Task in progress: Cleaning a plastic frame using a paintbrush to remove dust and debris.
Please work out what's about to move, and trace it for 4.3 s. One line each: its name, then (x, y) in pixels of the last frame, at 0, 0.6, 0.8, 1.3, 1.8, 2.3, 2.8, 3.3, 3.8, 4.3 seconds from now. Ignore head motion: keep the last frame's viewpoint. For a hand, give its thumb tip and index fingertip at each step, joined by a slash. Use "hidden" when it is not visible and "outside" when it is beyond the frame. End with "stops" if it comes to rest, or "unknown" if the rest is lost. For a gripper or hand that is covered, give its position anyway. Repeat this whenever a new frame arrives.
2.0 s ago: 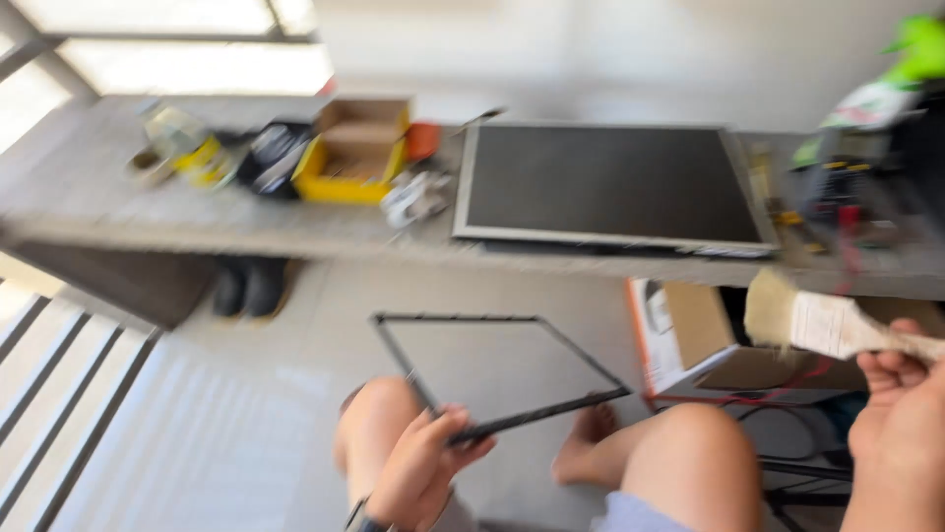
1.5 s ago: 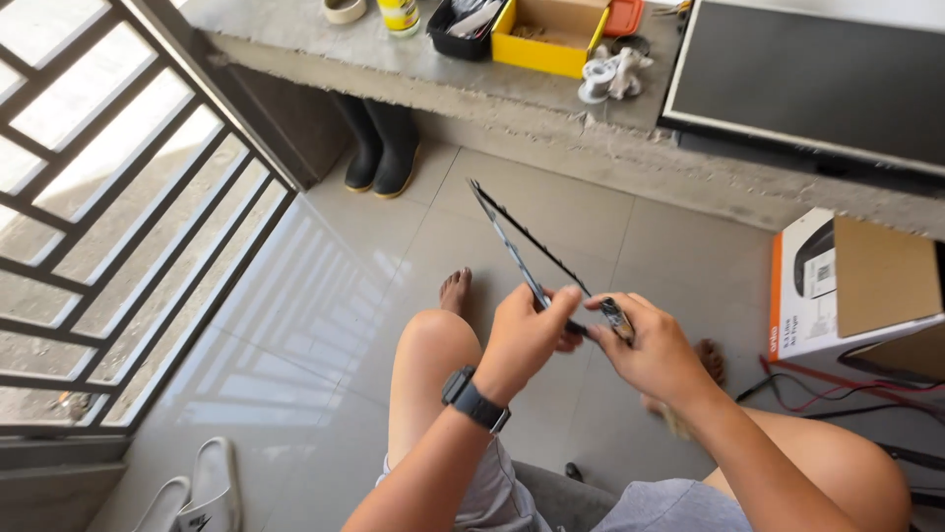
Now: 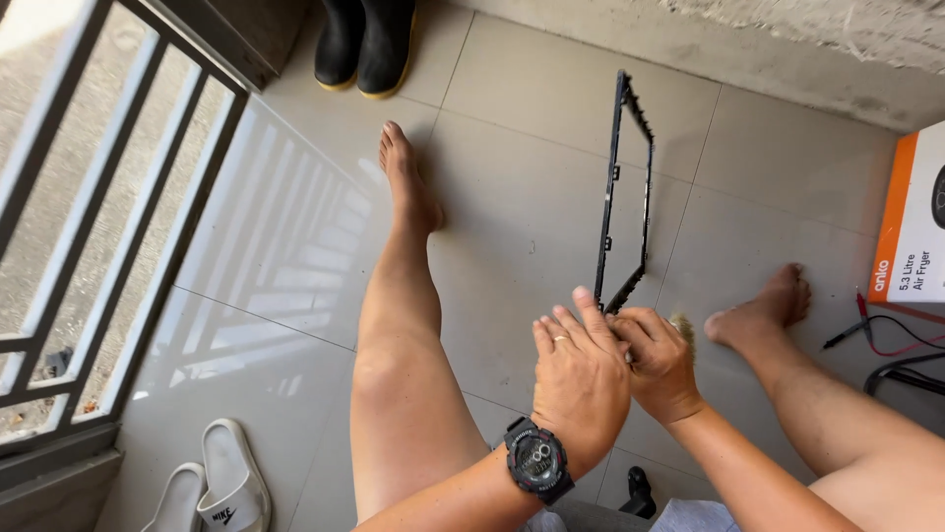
black rectangular plastic frame: (626, 199) (626, 202) (586, 216) (594, 194) (602, 177) (627, 163) (621, 168) (642, 162) (643, 171) (518, 207)
worn white paintbrush: (664, 334) (639, 350) (611, 339) (617, 310) (601, 334) (623, 342) (606, 350) (649, 324) (567, 347) (594, 318)
left hand: (610, 350)/(589, 298) (628, 345)/(584, 286) (573, 292)/(570, 277) (516, 268)/(532, 253) (501, 263)/(525, 264) (490, 258)/(510, 292) (480, 261)/(504, 294) (472, 263)/(502, 294) (476, 270)/(503, 297) (431, 274)/(458, 301)
right hand: (628, 334)/(613, 330) (622, 338)/(615, 336) (600, 329)/(593, 314) (603, 322)/(607, 301) (586, 339)/(587, 325) (596, 347)/(592, 332) (587, 359)/(587, 353) (623, 328)/(617, 309) (553, 341)/(545, 327) (566, 321)/(558, 310)

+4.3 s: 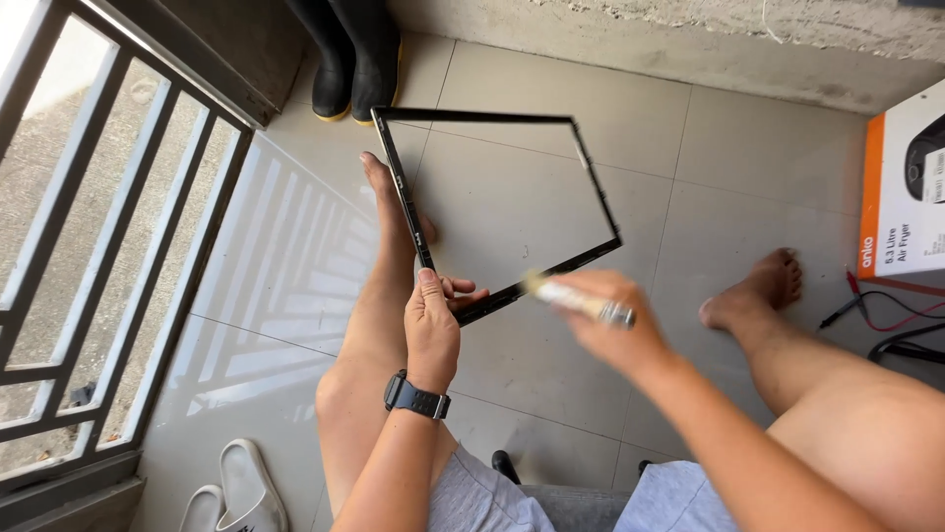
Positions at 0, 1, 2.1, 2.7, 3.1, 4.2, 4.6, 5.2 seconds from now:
black rectangular plastic frame: (499, 204) (497, 203) (551, 208) (583, 198) (569, 191) (556, 207) (523, 196) (486, 179)
worn white paintbrush: (579, 301) (577, 292) (571, 316) (595, 283) (525, 311) (541, 318) (571, 298) (592, 293)
left hand: (424, 272)/(450, 297) (401, 269)/(429, 305) (378, 277)/(416, 268) (463, 287)/(471, 285) (463, 284)/(471, 284) (454, 288)/(460, 285) (423, 279)/(429, 277) (394, 275)/(400, 272)
right hand: (553, 307)/(544, 297) (558, 311)/(555, 297) (539, 329)/(544, 320) (532, 301)/(531, 286) (536, 325)/(533, 318) (519, 326)/(518, 319) (539, 324)/(539, 314) (556, 318)/(554, 304)

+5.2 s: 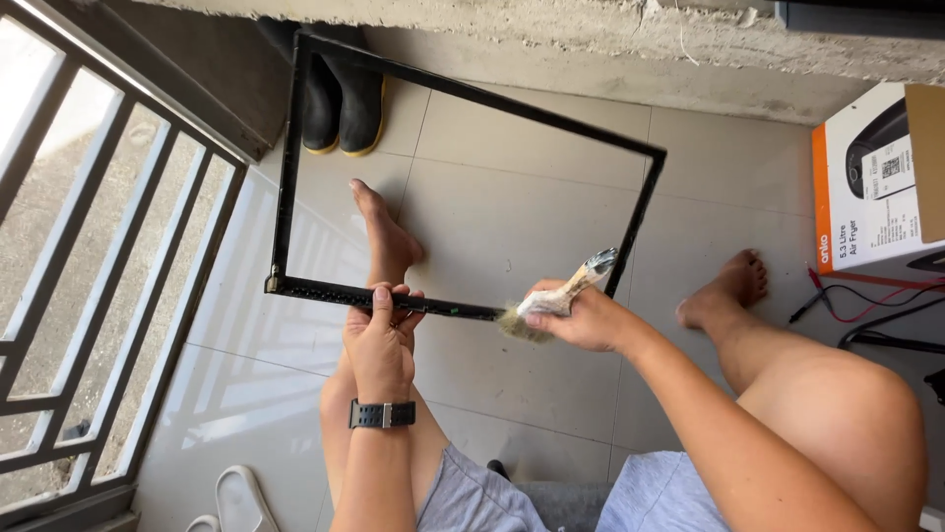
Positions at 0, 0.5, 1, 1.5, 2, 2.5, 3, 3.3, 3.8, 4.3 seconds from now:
black rectangular plastic frame: (458, 201) (484, 211) (500, 209) (457, 199) (503, 210) (445, 190) (417, 189) (410, 189) (410, 189) (380, 181)
worn white paintbrush: (561, 299) (551, 304) (542, 311) (534, 312) (524, 313) (536, 334) (540, 341) (550, 314) (606, 269) (583, 275)
left hand: (379, 293)/(384, 291) (381, 286)/(392, 281) (443, 292)/(446, 294) (436, 293)/(435, 288) (454, 301)/(455, 300) (419, 295)/(420, 294) (389, 292)/(390, 292) (388, 293)/(388, 293) (380, 290)/(382, 288) (458, 306)/(451, 300)
right hand: (529, 323)/(528, 312) (515, 331)/(516, 320) (517, 333)/(518, 322) (528, 331)/(524, 316) (497, 330)/(491, 311) (533, 349)/(531, 341) (541, 365)/(551, 357) (548, 332)/(546, 318) (558, 282)/(565, 265) (538, 293)/(549, 277)

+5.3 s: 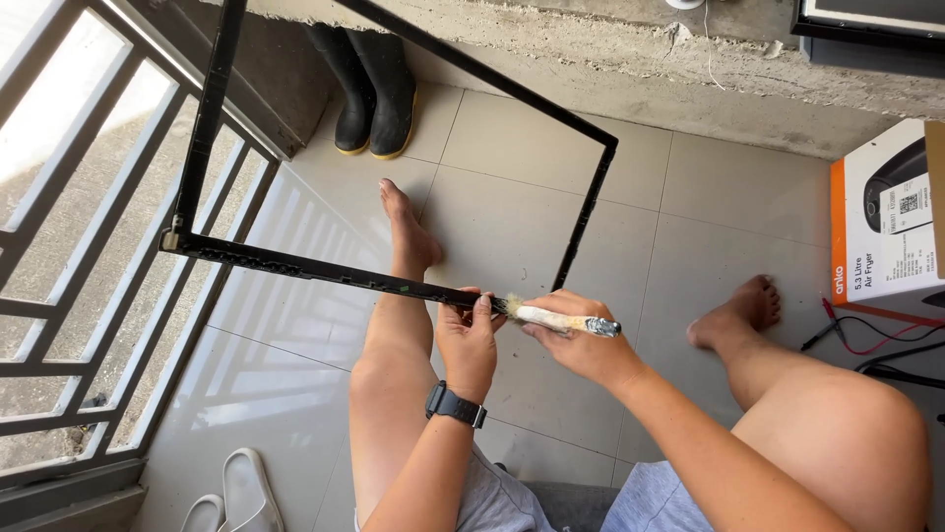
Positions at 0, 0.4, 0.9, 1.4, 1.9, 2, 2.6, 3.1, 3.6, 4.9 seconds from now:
black rectangular plastic frame: (396, 155) (357, 167) (355, 174) (369, 157) (386, 166) (376, 165) (349, 180) (393, 195) (414, 218) (494, 200)
worn white paintbrush: (555, 319) (556, 311) (580, 293) (555, 306) (538, 337) (548, 322) (553, 317) (552, 300) (649, 241) (529, 366)
left hand: (478, 294)/(475, 292) (470, 294)/(463, 292) (463, 294)/(455, 291) (474, 296)/(467, 294) (481, 299)/(474, 297) (470, 298)/(462, 296) (450, 296)/(442, 294) (459, 303)/(453, 298) (439, 310)/(430, 300) (433, 288)/(462, 312)
right hand: (533, 321)/(526, 308) (548, 320)/(539, 311) (556, 302)/(553, 287) (543, 318)/(540, 307) (527, 332)/(529, 324) (547, 326)/(543, 318) (556, 328)/(547, 317) (547, 319)/(543, 306) (604, 258)/(621, 246) (534, 362)/(517, 354)

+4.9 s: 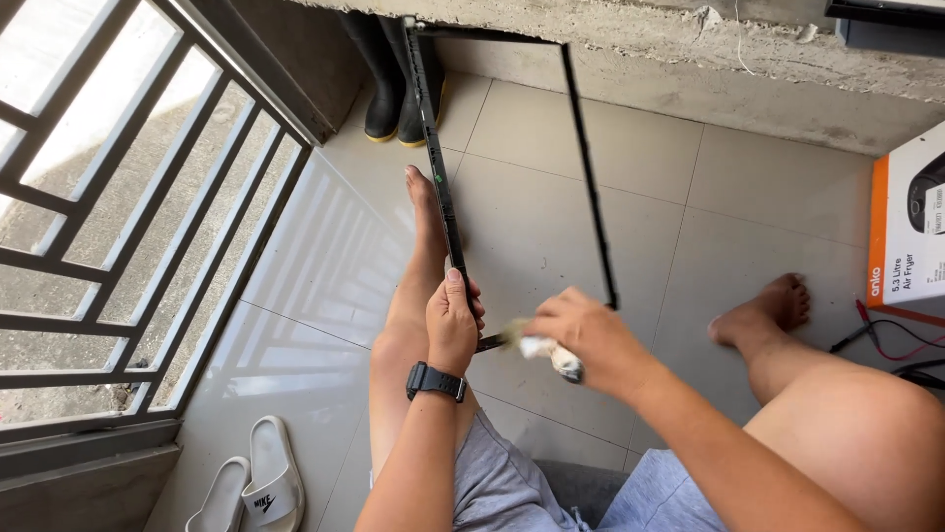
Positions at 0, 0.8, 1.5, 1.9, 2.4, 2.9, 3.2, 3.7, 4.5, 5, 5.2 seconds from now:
black rectangular plastic frame: (517, 189) (519, 192) (518, 204) (510, 212) (530, 236) (541, 257) (533, 254) (604, 219) (568, 230) (544, 207) (539, 214)
worn white paintbrush: (543, 350) (531, 344) (531, 354) (608, 311) (579, 313) (563, 323) (583, 291) (583, 292) (569, 309) (561, 355) (600, 303)
left hand: (454, 272)/(481, 297) (461, 280)/(488, 304) (454, 277)/(483, 303) (430, 274)/(460, 298) (401, 273)/(465, 261) (473, 271)/(474, 278) (474, 281)/(479, 277) (499, 287)/(507, 276) (476, 278)/(486, 270) (444, 268)/(454, 258) (431, 270)/(439, 260)
right hand: (549, 347)/(532, 338) (523, 357)/(520, 347) (520, 358)/(518, 349) (589, 354)/(587, 333) (541, 340)/(545, 333) (523, 338)/(535, 335) (537, 302)/(548, 303) (535, 313)/(545, 296) (526, 336)/(534, 319) (568, 372)/(581, 371) (573, 334)/(585, 309)

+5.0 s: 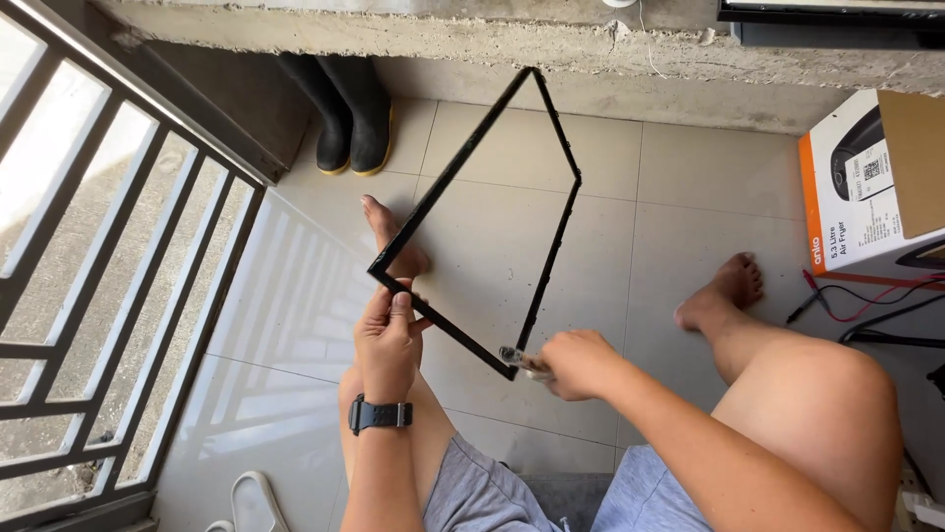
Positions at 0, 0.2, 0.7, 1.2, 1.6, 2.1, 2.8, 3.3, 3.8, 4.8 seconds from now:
black rectangular plastic frame: (490, 222) (488, 228) (458, 288) (486, 260) (503, 249) (528, 236) (484, 258) (524, 273) (540, 257) (537, 237)
worn white paintbrush: (529, 364) (559, 306) (535, 331) (532, 331) (548, 282) (500, 366) (542, 343) (542, 320) (551, 310) (548, 319)
left hand: (401, 295)/(409, 283) (388, 298)/(395, 287) (394, 284)/(402, 278) (449, 314)/(463, 304) (434, 287)/(459, 281) (433, 284)/(466, 280) (417, 281)/(451, 280) (430, 267)/(468, 274) (421, 284)/(462, 265) (434, 265)/(455, 261)
right hand: (537, 379)/(550, 376) (536, 341)/(547, 315) (498, 331)/(521, 330) (496, 324)/(505, 332) (492, 296)/(503, 280) (505, 373)/(494, 365) (535, 359)/(521, 350) (506, 330)/(502, 322) (523, 300)/(532, 272) (493, 323)/(483, 296)

